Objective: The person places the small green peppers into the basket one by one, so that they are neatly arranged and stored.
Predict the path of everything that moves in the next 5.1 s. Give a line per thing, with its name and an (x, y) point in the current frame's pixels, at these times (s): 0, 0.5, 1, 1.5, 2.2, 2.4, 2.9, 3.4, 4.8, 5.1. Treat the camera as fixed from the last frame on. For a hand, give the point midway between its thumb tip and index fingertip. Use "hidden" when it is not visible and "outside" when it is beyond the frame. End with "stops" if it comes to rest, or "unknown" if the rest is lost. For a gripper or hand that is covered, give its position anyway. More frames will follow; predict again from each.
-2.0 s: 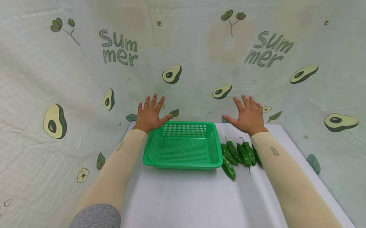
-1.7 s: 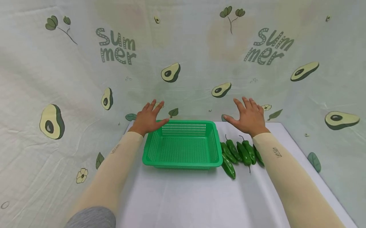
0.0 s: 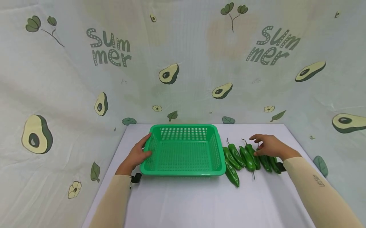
small green pepper: (253, 156) (253, 156) (253, 156) (252, 155) (251, 156) (251, 156) (253, 154) (252, 151) (210, 136) (194, 136)
right hand: (254, 148) (255, 150) (254, 152) (252, 153) (249, 154) (250, 154) (251, 151) (251, 146) (209, 129) (193, 130)

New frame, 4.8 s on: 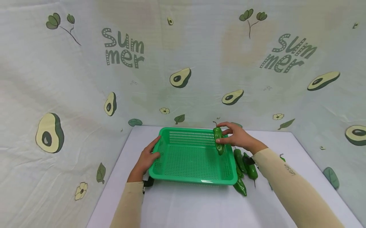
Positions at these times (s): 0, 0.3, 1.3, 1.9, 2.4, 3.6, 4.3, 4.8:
small green pepper: (219, 141) (203, 141) (171, 145) (170, 153) (168, 160) stops
right hand: (218, 134) (202, 134) (170, 140) (169, 149) (169, 154) stops

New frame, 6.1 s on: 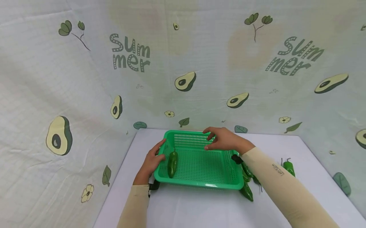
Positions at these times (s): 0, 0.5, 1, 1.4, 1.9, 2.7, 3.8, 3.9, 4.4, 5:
small green pepper: (256, 171) (256, 171) (256, 171) (256, 171) (256, 171) (255, 170) (257, 171) (258, 172) (259, 170) (255, 156)
right hand: (205, 143) (237, 145) (255, 157) (259, 162) (258, 164) (255, 165) (256, 165) (256, 165) (258, 163) (256, 149)

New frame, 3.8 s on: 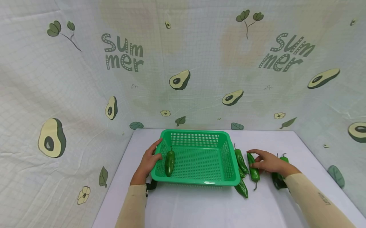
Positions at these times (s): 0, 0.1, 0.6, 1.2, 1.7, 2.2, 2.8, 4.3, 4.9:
small green pepper: (253, 168) (254, 168) (255, 166) (251, 153) (247, 140) (222, 135) (195, 138) (179, 153) (179, 155)
right hand: (252, 162) (252, 161) (254, 160) (251, 146) (248, 131) (222, 127) (195, 130) (177, 147) (178, 149)

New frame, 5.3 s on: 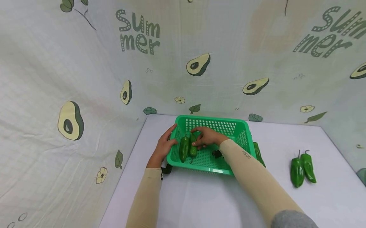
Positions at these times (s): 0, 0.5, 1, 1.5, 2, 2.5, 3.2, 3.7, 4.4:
right hand: (192, 139) (192, 140) (193, 140) (192, 139) (200, 133) (220, 130) (260, 135) (265, 147) (262, 150)

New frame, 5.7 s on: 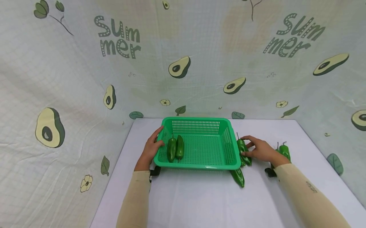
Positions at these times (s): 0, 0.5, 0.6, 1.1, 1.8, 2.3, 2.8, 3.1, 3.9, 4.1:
small green pepper: (244, 152) (246, 153) (247, 152) (249, 148) (238, 131) (223, 127) (202, 130) (196, 133) (186, 141) (183, 143)
right hand: (244, 147) (247, 148) (248, 147) (250, 142) (240, 125) (223, 120) (202, 124) (195, 129) (185, 136) (183, 137)

